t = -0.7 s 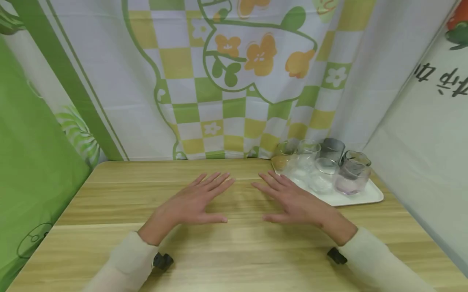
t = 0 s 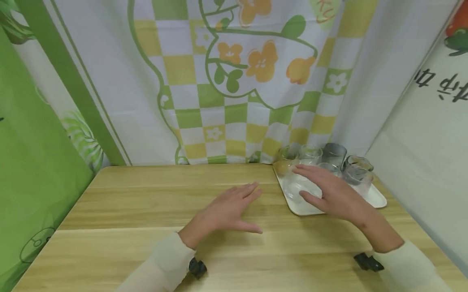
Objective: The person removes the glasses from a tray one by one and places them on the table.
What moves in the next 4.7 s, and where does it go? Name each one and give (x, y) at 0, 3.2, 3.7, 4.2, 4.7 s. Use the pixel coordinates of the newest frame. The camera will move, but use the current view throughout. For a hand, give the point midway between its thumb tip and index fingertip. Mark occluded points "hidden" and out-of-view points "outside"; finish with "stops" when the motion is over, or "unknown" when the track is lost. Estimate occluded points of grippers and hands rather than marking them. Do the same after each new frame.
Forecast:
white tray: (331, 192) (328, 192) (325, 192) (318, 193) (303, 194)
clear glass: (297, 188) (296, 186) (292, 186) (285, 189) (268, 190)
amber glass: (285, 162) (285, 162) (281, 163) (277, 164) (262, 166)
clear glass: (329, 172) (324, 181) (321, 181) (315, 185) (297, 187)
clear glass: (309, 157) (309, 160) (305, 159) (300, 161) (285, 161)
dark grey glass: (333, 156) (332, 156) (330, 157) (325, 160) (311, 162)
pink glass: (357, 180) (353, 184) (350, 185) (344, 189) (328, 192)
smoky green glass: (358, 165) (358, 166) (355, 168) (351, 171) (336, 174)
left hand: (265, 208) (288, 192) (283, 192) (276, 195) (261, 196)

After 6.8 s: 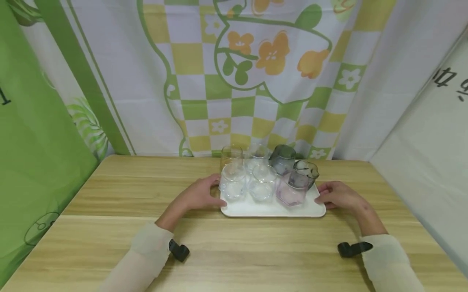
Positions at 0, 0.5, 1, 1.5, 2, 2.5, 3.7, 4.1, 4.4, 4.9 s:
clear glass: (234, 182) (234, 182) (234, 182) (235, 183) (228, 179) (200, 173) (138, 165) stops
left hand: (229, 187) (238, 177) (240, 176) (240, 176) (235, 174) (208, 167) (141, 153) (140, 154) (139, 154) (140, 148)

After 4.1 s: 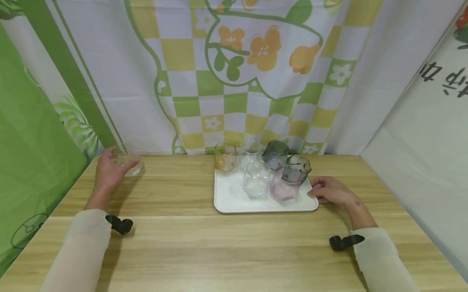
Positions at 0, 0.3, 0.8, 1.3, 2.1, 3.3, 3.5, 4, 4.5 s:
amber glass: (226, 157) (226, 157) (226, 157) (226, 157) (226, 157) (226, 157) (226, 157) (217, 156) (191, 156)
left hand: (131, 152) (131, 152) (132, 146) (180, 145) (222, 154) (231, 151) (231, 151) (223, 150) (198, 150)

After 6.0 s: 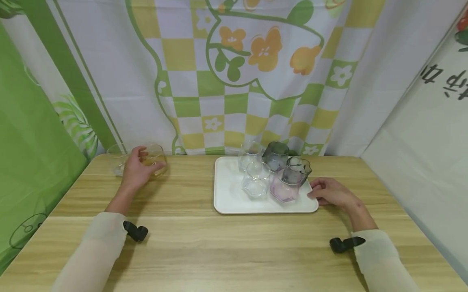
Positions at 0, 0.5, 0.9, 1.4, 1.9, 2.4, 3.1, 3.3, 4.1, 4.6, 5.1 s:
clear glass: (256, 179) (256, 179) (256, 179) (256, 179) (256, 179) (256, 179) (256, 179) (256, 179) (256, 180) (250, 179) (227, 173)
left hand: (159, 154) (158, 153) (158, 153) (158, 147) (189, 151) (234, 168) (260, 174) (261, 173) (261, 173) (256, 171) (232, 164)

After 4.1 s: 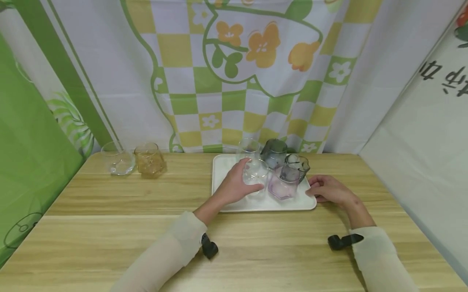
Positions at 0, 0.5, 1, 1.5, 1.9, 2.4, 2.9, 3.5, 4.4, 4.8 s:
clear glass: (254, 178) (248, 177) (225, 171) (199, 160) (189, 158) (185, 159) stops
left hand: (259, 171) (254, 169) (230, 162) (205, 154) (195, 152) (190, 151) (188, 151) (192, 147) (240, 155) (247, 153)

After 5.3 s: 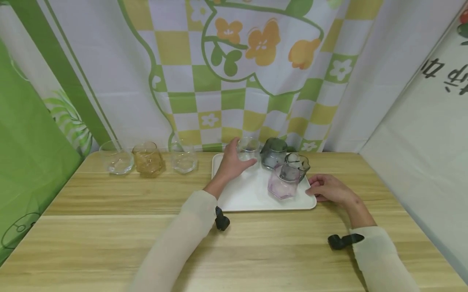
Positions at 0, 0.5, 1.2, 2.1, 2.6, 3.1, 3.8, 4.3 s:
clear glass: (184, 157) (184, 157) (184, 157) (184, 157) (184, 157) (175, 155) (170, 153) (171, 153)
clear glass: (248, 153) (248, 153) (246, 155) (220, 158) (213, 157) (205, 157) (200, 157) (200, 158)
left hand: (250, 148) (250, 147) (248, 149) (223, 151) (216, 151) (207, 151) (203, 153) (202, 152)

